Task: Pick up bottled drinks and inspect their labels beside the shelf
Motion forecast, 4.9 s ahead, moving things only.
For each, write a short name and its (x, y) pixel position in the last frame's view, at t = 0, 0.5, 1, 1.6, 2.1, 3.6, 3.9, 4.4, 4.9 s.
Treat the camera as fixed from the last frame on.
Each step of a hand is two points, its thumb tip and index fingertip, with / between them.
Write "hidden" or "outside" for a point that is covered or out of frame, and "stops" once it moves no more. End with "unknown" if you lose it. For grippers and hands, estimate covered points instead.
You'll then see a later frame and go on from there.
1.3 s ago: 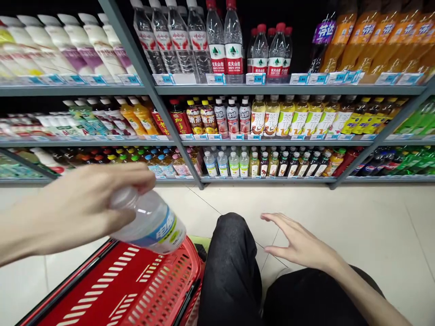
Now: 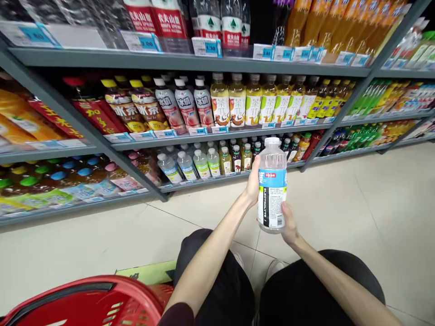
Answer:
clear electrolyte drink bottle with blue and white label: (272, 187) (269, 188) (270, 187) (267, 194) (268, 197) (261, 212) (262, 211) (270, 207) (273, 208)
left hand: (258, 154)/(282, 167) (257, 156)/(278, 168) (259, 155)/(278, 165) (252, 162)/(273, 164) (273, 167)/(273, 165) (243, 174)/(269, 172) (244, 172)/(268, 171) (263, 182)/(283, 178) (262, 177)/(286, 177)
right hand: (281, 202)/(266, 202) (277, 201)/(264, 199) (277, 201)/(265, 201) (283, 197)/(255, 209) (257, 219)/(265, 203) (258, 243)/(253, 216) (258, 241)/(252, 224) (259, 223)/(266, 200) (262, 224)/(267, 203)

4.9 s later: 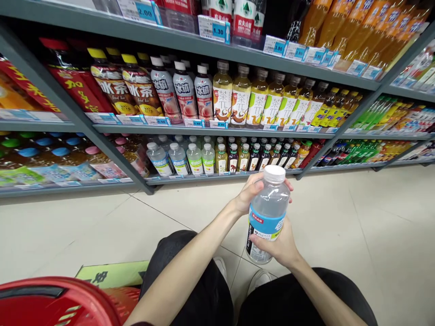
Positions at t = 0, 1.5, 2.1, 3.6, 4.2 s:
clear electrolyte drink bottle with blue and white label: (267, 217) (267, 230) (258, 225) (229, 233) (132, 207)
left hand: (260, 180)/(286, 184) (264, 163)/(264, 170) (267, 174)/(262, 175) (221, 222)/(224, 211) (121, 211)/(131, 199)
right hand: (252, 234)/(260, 210) (280, 215)/(245, 216) (252, 230)/(251, 221) (244, 238)/(246, 216) (249, 261)/(243, 255)

